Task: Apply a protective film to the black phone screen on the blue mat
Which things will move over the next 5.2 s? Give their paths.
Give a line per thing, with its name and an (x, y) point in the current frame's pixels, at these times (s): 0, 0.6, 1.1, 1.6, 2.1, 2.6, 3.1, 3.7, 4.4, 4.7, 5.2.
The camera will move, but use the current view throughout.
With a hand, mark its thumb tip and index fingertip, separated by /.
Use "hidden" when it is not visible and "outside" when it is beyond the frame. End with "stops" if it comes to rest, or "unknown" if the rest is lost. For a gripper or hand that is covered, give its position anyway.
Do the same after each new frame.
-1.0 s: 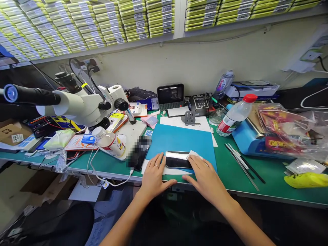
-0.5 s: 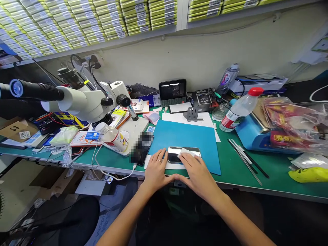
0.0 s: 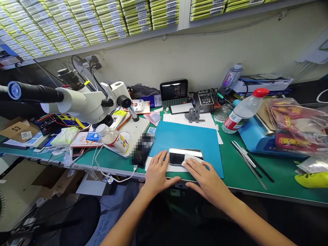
white cleaning wipe: (189, 161) (187, 160) (186, 161) (186, 151) (178, 157) (187, 157) (199, 161) (186, 155) (179, 155) hidden hidden
left hand: (180, 176)/(170, 153) (180, 176)/(170, 153) (180, 176)/(170, 153) (176, 173)/(170, 153) (177, 171)/(178, 156) (195, 174)/(187, 153) (214, 187)/(202, 160) (195, 173)/(186, 153) (193, 173)/(181, 153) (205, 170)/(195, 151) (215, 174)/(204, 167)
right hand: (184, 178)/(181, 163) (186, 177)/(181, 164) (183, 174)/(178, 163) (174, 174)/(177, 154) (164, 180)/(164, 156) (175, 171)/(169, 153) (188, 178)/(192, 162) (173, 172)/(171, 154) (171, 172)/(166, 156) (182, 168)/(180, 150) (191, 170)/(190, 153)

